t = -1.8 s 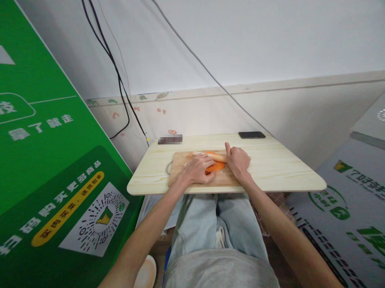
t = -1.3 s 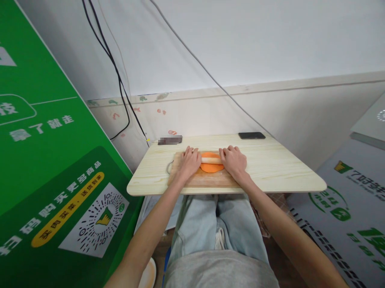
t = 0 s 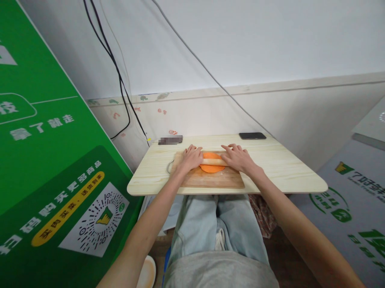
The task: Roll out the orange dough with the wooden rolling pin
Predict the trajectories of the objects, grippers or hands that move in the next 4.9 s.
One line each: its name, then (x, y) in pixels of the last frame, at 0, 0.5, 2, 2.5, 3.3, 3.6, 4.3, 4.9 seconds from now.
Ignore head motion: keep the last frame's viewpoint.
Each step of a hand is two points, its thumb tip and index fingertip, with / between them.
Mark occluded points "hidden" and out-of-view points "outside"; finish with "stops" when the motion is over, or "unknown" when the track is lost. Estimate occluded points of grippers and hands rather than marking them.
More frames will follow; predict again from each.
right hand: (222, 154)/(221, 146) (225, 158)/(224, 153) (224, 153)/(223, 151) (224, 162)/(223, 158) (223, 157)/(221, 157) (223, 153)/(222, 152) (223, 156)/(222, 157) (222, 156)/(222, 159)

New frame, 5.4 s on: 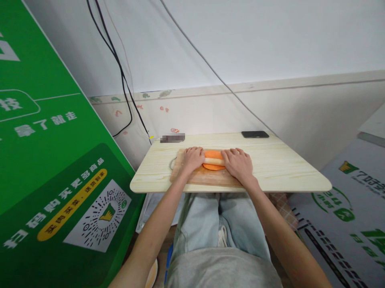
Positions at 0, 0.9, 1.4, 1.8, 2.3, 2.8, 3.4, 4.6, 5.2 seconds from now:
right hand: (224, 152)/(224, 155) (228, 155)/(227, 157) (228, 152)/(227, 155) (225, 150)/(226, 150) (226, 159)/(225, 159) (227, 152)/(227, 154) (222, 145)/(224, 142) (227, 147)/(226, 148) (229, 153)/(229, 154)

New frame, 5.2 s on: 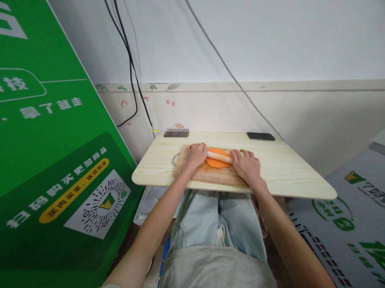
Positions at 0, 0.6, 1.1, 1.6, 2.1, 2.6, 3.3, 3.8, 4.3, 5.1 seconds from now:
right hand: (233, 153)/(233, 154) (235, 154)/(233, 154) (233, 146)/(231, 140) (237, 149)/(237, 142) (238, 155)/(236, 152) (236, 150)/(233, 149) (237, 151)/(234, 149) (229, 147)/(226, 146) stops

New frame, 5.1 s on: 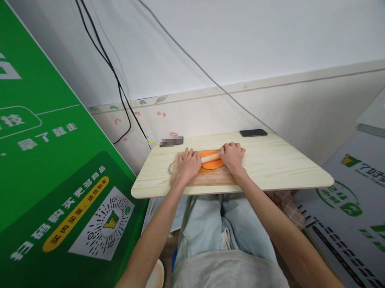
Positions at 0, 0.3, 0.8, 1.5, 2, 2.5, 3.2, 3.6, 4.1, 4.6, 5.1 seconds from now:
left hand: (197, 156)/(198, 153) (199, 156)/(199, 153) (196, 153)/(197, 155) (194, 150)/(196, 155) (188, 149)/(191, 153) (187, 149)/(191, 153) (192, 147)/(197, 150) (189, 148)/(193, 151) (190, 152)/(192, 154) (194, 159)/(194, 160) (192, 155)/(192, 152)
right hand: (224, 147)/(223, 148) (224, 147)/(223, 149) (224, 147)/(223, 149) (223, 147)/(221, 151) (220, 148)/(220, 151) (217, 147)/(218, 153) (223, 145)/(223, 151) (220, 148)/(220, 152) (217, 147)/(217, 150) stops

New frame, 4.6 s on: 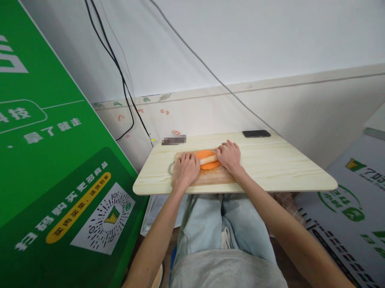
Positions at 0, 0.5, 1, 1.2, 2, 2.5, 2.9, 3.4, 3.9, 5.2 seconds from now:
left hand: (196, 158)/(196, 159) (194, 154)/(194, 151) (194, 155)/(195, 152) (192, 155)/(194, 154) (192, 155)/(191, 152) (193, 159)/(193, 159) (193, 158)/(193, 158) (199, 151)/(195, 150) (201, 156)/(198, 150) (206, 163)/(201, 156)

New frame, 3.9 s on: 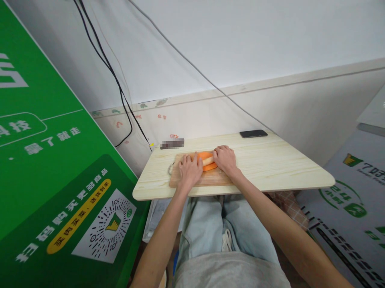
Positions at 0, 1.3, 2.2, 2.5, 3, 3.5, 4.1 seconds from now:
left hand: (199, 158)/(196, 152) (205, 165)/(199, 159) (201, 161)/(197, 155) (203, 165)/(198, 157) (197, 160)/(194, 154) (196, 159)/(194, 155) (198, 163)/(196, 157)

